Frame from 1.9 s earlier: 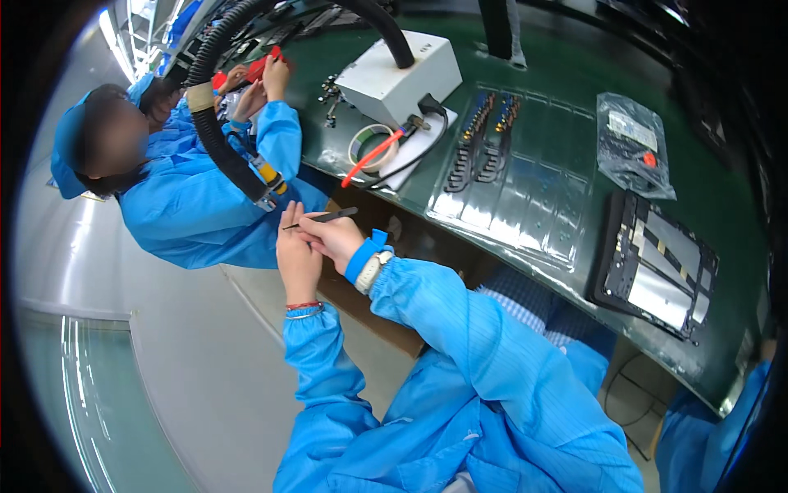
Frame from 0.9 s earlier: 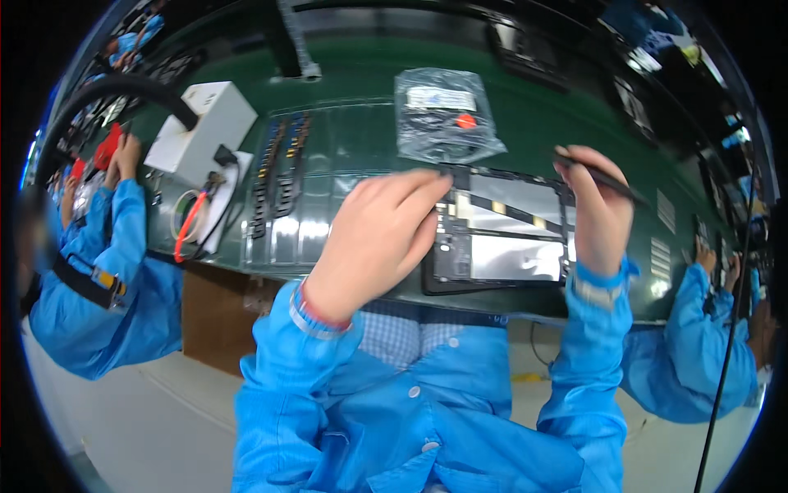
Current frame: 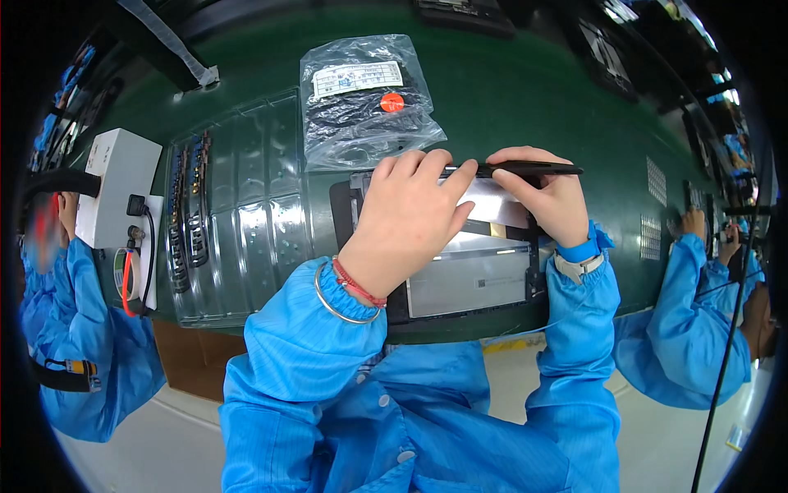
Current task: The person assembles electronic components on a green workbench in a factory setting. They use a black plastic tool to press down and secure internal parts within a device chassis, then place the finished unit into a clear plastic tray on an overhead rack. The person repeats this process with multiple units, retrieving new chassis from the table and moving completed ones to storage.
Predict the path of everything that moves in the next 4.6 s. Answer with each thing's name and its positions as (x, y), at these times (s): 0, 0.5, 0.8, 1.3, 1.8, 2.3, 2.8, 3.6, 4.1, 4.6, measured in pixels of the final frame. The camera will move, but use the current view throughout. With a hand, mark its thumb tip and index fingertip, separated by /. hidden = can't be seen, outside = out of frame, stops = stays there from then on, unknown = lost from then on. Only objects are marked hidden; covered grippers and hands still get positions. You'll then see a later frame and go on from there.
black tweezers: (532, 168) (538, 169) (533, 163) (566, 153) (582, 152) (653, 243) (407, 362) (379, 406) (383, 385) (380, 388)
tablet chassis: (465, 246) (462, 246) (462, 241) (464, 232) (451, 232) stops
black flex cable: hidden hidden hidden hidden hidden hidden (353, 383) (332, 365) (323, 351) (321, 364)
yellowish adhesive backing strip: hidden hidden hidden hidden hidden hidden (339, 347) (334, 344) (196, 372) hidden
left hand: (463, 203)/(470, 163) (458, 199)/(456, 152) (454, 197)/(453, 151) (382, 321)/(397, 303) (207, 178)/(196, 173) (185, 172)/(174, 169) (345, 413)/(355, 419) (316, 371)/(316, 371) (199, 373)/(196, 375) (290, 364)/(278, 353)
right hand: (500, 175)/(495, 160) (504, 176)/(496, 161) (504, 170)/(497, 156) (550, 156)/(541, 144) (580, 144)/(567, 135) (646, 238)/(638, 231) (358, 367)/(341, 353) (339, 378)/(335, 367) (339, 381)/(335, 369) (343, 386)/(334, 376)

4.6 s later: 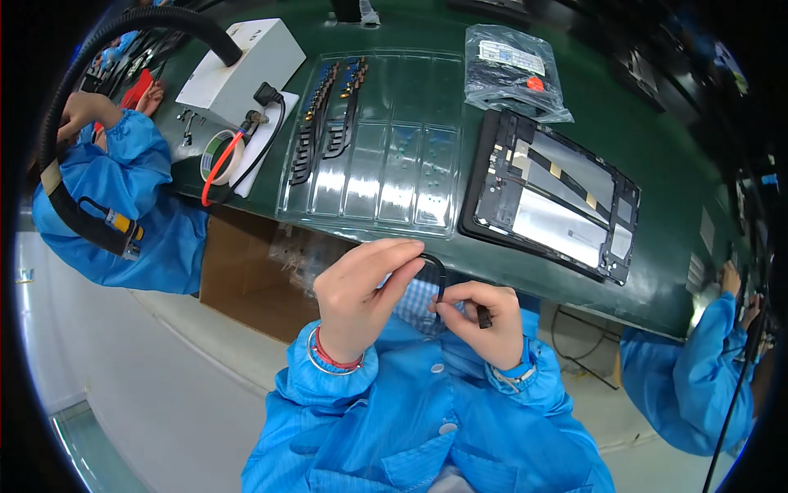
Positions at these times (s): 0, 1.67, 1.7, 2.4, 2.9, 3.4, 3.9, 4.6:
black tweezers: (483, 316) (575, 318) (592, 321) (591, 174) (577, 178) (640, 207) (652, 201) (628, 159)
black flex cable: (441, 274) (538, 304) (554, 305) (587, 153) (583, 151) (615, 179) (613, 174) (606, 167)
left hand: (414, 263)/(414, 244) (366, 174)/(365, 163) (365, 177)/(365, 163) (574, 126)/(590, 108) (569, 134)/(591, 118) (575, 165)/(600, 150) (569, 168)/(574, 167) (592, 235)/(601, 219)
right hand: (443, 309)/(440, 295) (544, 286)/(548, 277) (565, 286)/(568, 279) (592, 171)/(591, 156) (589, 178)/(587, 164) (635, 204)/(639, 188) (635, 193)/(638, 187) (626, 166)/(617, 141)

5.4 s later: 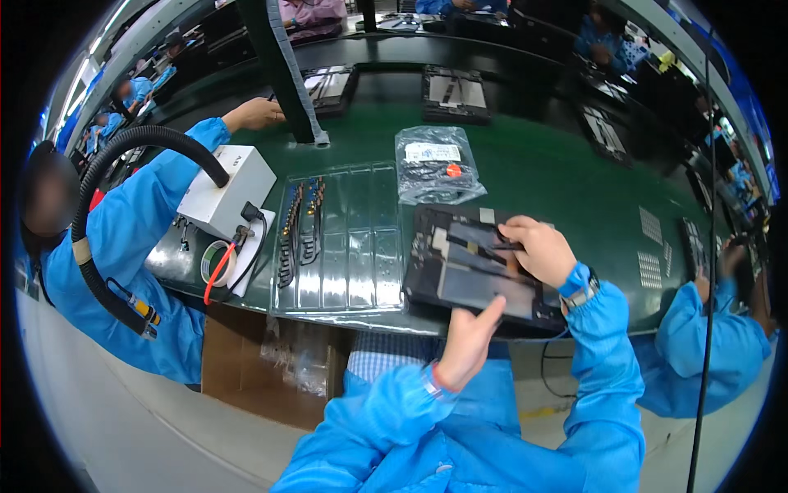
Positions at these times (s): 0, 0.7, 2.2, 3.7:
black tweezers: (507, 246) hidden (566, 278) hidden
tablet chassis: (486, 269) (508, 285) (482, 259) (478, 100)
black foam tray: (474, 271) (474, 271) (474, 271) (476, 104)
left hand: (498, 301)/(499, 286) (519, 341)/(554, 326) (427, 309)/(402, 269) (373, 292)/(365, 263)
right hand: (520, 249)/(503, 228) (528, 266)/(533, 228) (558, 280)/(567, 265) (525, 106)/(527, 117)

